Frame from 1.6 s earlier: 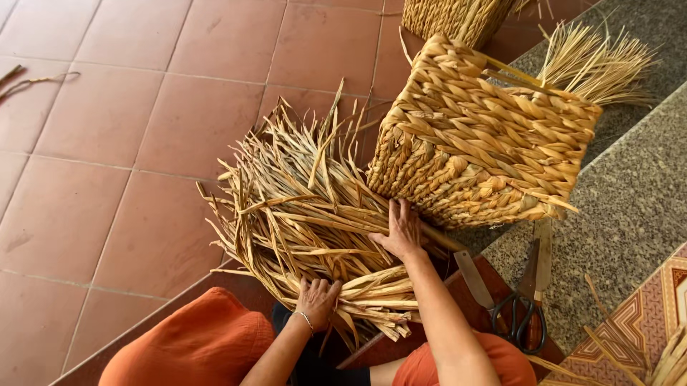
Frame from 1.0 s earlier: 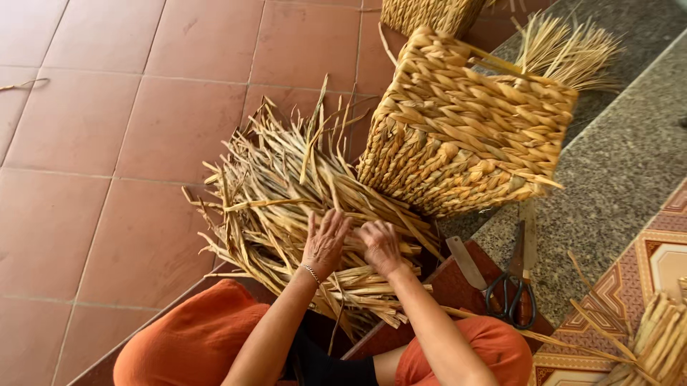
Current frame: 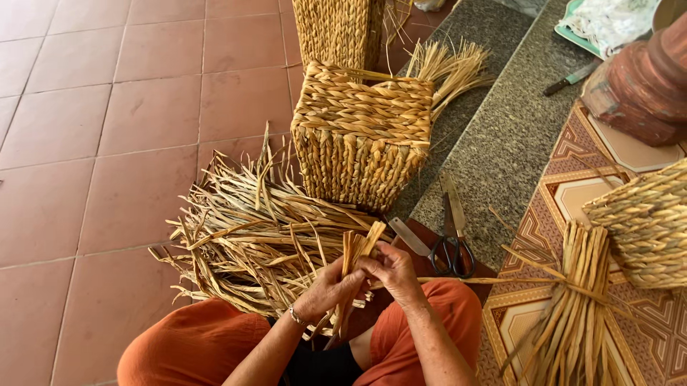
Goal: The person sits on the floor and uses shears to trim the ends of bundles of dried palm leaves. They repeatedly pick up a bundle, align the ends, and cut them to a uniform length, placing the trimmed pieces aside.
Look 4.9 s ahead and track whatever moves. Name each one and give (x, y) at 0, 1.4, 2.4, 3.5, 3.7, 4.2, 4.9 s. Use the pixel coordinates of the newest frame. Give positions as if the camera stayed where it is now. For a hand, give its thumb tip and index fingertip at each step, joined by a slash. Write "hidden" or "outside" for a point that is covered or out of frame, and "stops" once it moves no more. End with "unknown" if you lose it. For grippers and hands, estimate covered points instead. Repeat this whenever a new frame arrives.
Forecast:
black-handled metal shears: (450, 238) (464, 224) (344, 282) (350, 290) (350, 291) (353, 298) (359, 295)
small bundle of dried palm leaves: (349, 273) (327, 268) (293, 280) (307, 282) (308, 282) (310, 287) (312, 295)
left hand: (358, 274)/(365, 266) (342, 254)/(341, 257) (309, 268)/(312, 274) (321, 268)/(327, 273) (322, 267)/(327, 273) (315, 263)/(327, 263) (332, 276)/(337, 280)
right hand: (364, 259)/(362, 253) (460, 239)/(483, 233) (346, 286)/(338, 271) (355, 294)/(344, 277) (356, 290)/(342, 283) (360, 299)/(348, 279) (364, 304)/(356, 282)

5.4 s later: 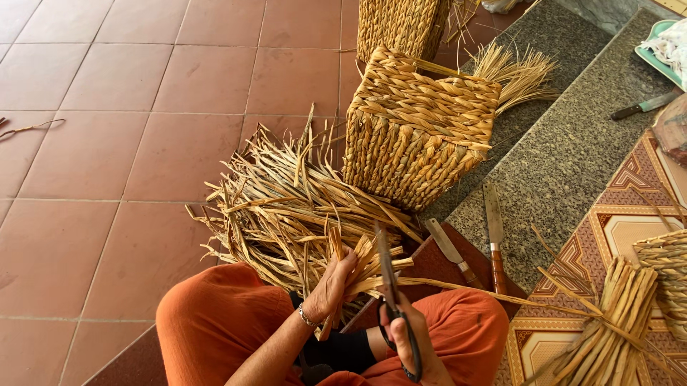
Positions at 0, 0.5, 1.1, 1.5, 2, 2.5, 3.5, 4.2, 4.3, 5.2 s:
black-handled metal shears: (393, 303) (388, 297) (389, 298) (389, 297) (389, 298) (478, 280) outside outside outside (528, 379)
small bundle of dried palm leaves: (337, 279) (342, 276) (345, 277) (351, 280) (353, 278) (309, 241) (356, 274) (384, 245) (366, 243) (166, 267)
left hand: (350, 252)/(357, 258) (359, 261)/(363, 262) (361, 259)/(365, 249) (364, 278)/(375, 262) (367, 288)/(365, 284) (340, 235)/(323, 198) (385, 289)/(385, 283) (411, 257)/(422, 242) (402, 262)/(401, 254) (184, 261)/(189, 266)
right hand: (401, 317)/(381, 297) (384, 308)/(384, 279) (391, 313)/(384, 282) (387, 312)/(385, 283) (384, 310)/(385, 283) (462, 288)/(466, 275) outside outside outside (522, 375)/(535, 367)

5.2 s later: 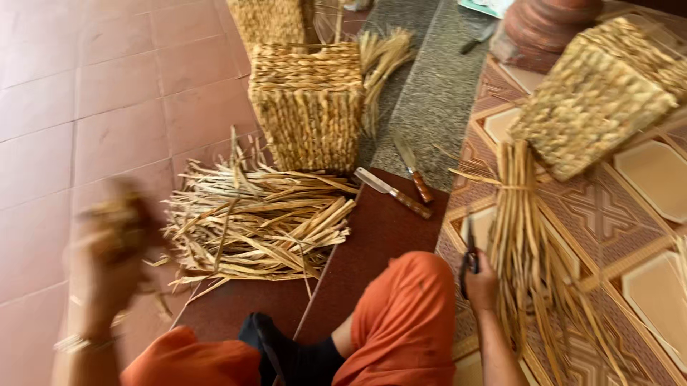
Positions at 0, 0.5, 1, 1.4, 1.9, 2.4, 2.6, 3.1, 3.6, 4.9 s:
black-handled metal shears: (470, 255) (335, 227) (315, 231) (322, 228) (371, 215) (368, 211) (361, 214) (351, 221) (345, 224) (327, 239)
small bundle of dried palm leaves: (129, 236) (274, 220) (266, 224) (269, 235) (239, 279) (242, 294) (253, 265) (249, 273) (281, 279) (275, 253)
left hand: (143, 228)/(148, 231) (292, 200)/(294, 201) (288, 206)/(290, 212) (287, 212)/(288, 219) (284, 270)/(289, 252) (287, 283)/(281, 282) (279, 257)/(270, 272) (281, 267)/(271, 275) (314, 264)/(315, 270) (294, 239)/(296, 239)
right hand: (464, 254)/(472, 246) (346, 228)/(328, 218) (316, 236)/(307, 227) (323, 232)/(311, 237) (375, 212)/(361, 214) (371, 211)/(357, 213) (363, 216)/(352, 217) (334, 238)/(341, 223) (327, 237)/(331, 231) (322, 247)/(319, 234)

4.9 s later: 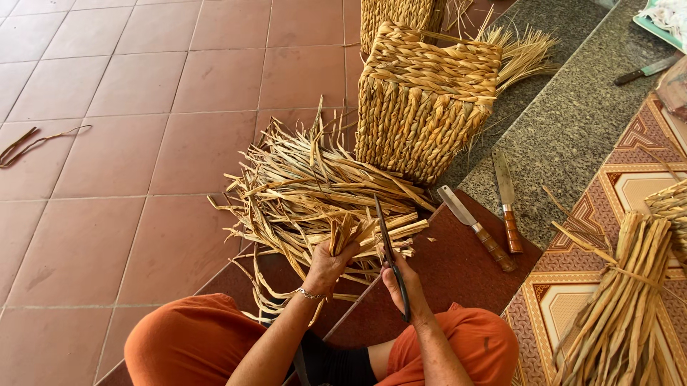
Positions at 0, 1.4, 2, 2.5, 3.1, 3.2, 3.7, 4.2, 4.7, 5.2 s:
black-handled metal shears: (391, 261) (407, 254) (464, 255) (403, 245) (383, 280) (401, 265) (430, 253) (391, 261) (394, 259) (378, 252)
small bundle of dried palm leaves: (332, 253) (253, 249) (334, 257) (322, 259) (321, 255) (311, 253) (339, 273) (336, 254) (336, 247) (162, 151)
left hand: (355, 245)/(357, 245) (274, 243)/(268, 228) (376, 259)/(387, 252) (350, 252)/(346, 258) (335, 229)/(340, 232) (322, 229)/(325, 238) (373, 261)/(371, 255) (359, 246)/(359, 244) (356, 238)/(356, 241) (169, 108)/(175, 118)
right hand: (384, 270)/(383, 250) (403, 256)/(394, 257) (476, 255)/(450, 248) (391, 260)/(410, 246) (372, 304)/(370, 285) (384, 283)/(387, 266) (419, 259)/(415, 250) (395, 269)/(381, 256) (394, 266)/(383, 262) (380, 254)/(367, 249)

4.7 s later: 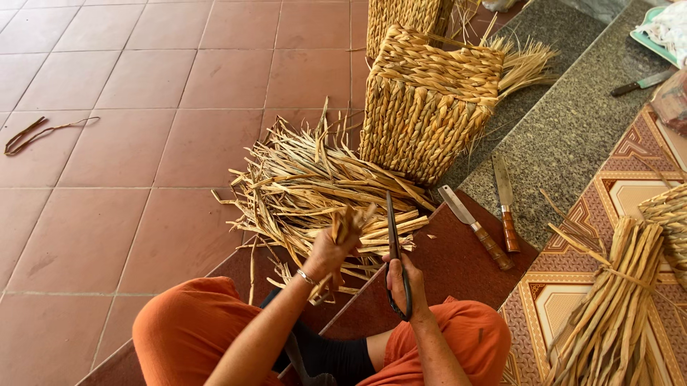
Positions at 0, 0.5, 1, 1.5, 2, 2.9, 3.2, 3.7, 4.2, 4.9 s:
black-handled metal shears: (395, 255) (380, 248) (341, 259) (323, 268) (317, 264) (319, 249) (324, 233) (333, 241) (337, 240) (336, 246)
small bundle of dried palm leaves: (338, 241) (185, 134) (100, 195) (77, 224) (50, 257) (52, 275) (68, 261) (55, 270) (66, 255) (76, 254)
left hand: (359, 234)/(358, 236) (193, 95)/(198, 104) (25, 162)/(75, 168) outside/(26, 210) outside outside outside/(2, 252) outside outside/(7, 241) outside/(9, 237)
right hand: (394, 261)/(384, 258) (381, 250)/(368, 245) (351, 257)/(330, 260) (336, 257)/(310, 273) (322, 261)/(309, 277) (327, 246)/(310, 260) (338, 222)/(310, 240) (346, 239)/(317, 240) (346, 234)/(325, 247) (350, 241)/(322, 254)

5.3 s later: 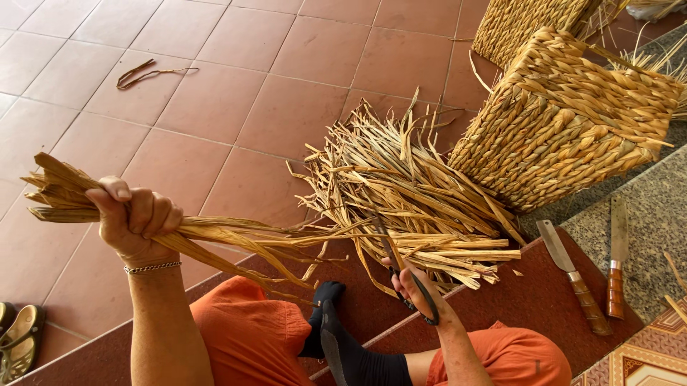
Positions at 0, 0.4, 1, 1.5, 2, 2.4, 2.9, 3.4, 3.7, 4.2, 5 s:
black-handled metal shears: (399, 268) (387, 283) (368, 259) (390, 272) (381, 249) (397, 256) (372, 290) (380, 259) (369, 274) (349, 251) (364, 234)
small bundle of dried palm leaves: (177, 225) (179, 228) (192, 222) (176, 211) (183, 210) (178, 203) (171, 200) (170, 202) (172, 199) (181, 195) (183, 195)
left hand: (87, 195)/(125, 204) (82, 199)/(122, 209) (102, 189)/(141, 197) (79, 183)/(113, 186) (88, 179)/(120, 182) (82, 182)/(113, 179) (73, 188)/(102, 183) (67, 192)/(96, 185) (73, 189)/(102, 181) (90, 181)/(118, 172) (95, 175)/(124, 169)
right hand: (408, 272)/(385, 262) (400, 289)/(371, 276) (378, 263)/(356, 267) (401, 268)/(378, 276) (390, 238)/(366, 254) (411, 252)/(381, 257) (395, 284)/(357, 292) (396, 247)/(366, 263) (357, 286)/(375, 261) (336, 261)/(361, 255) (350, 249)/(376, 239)

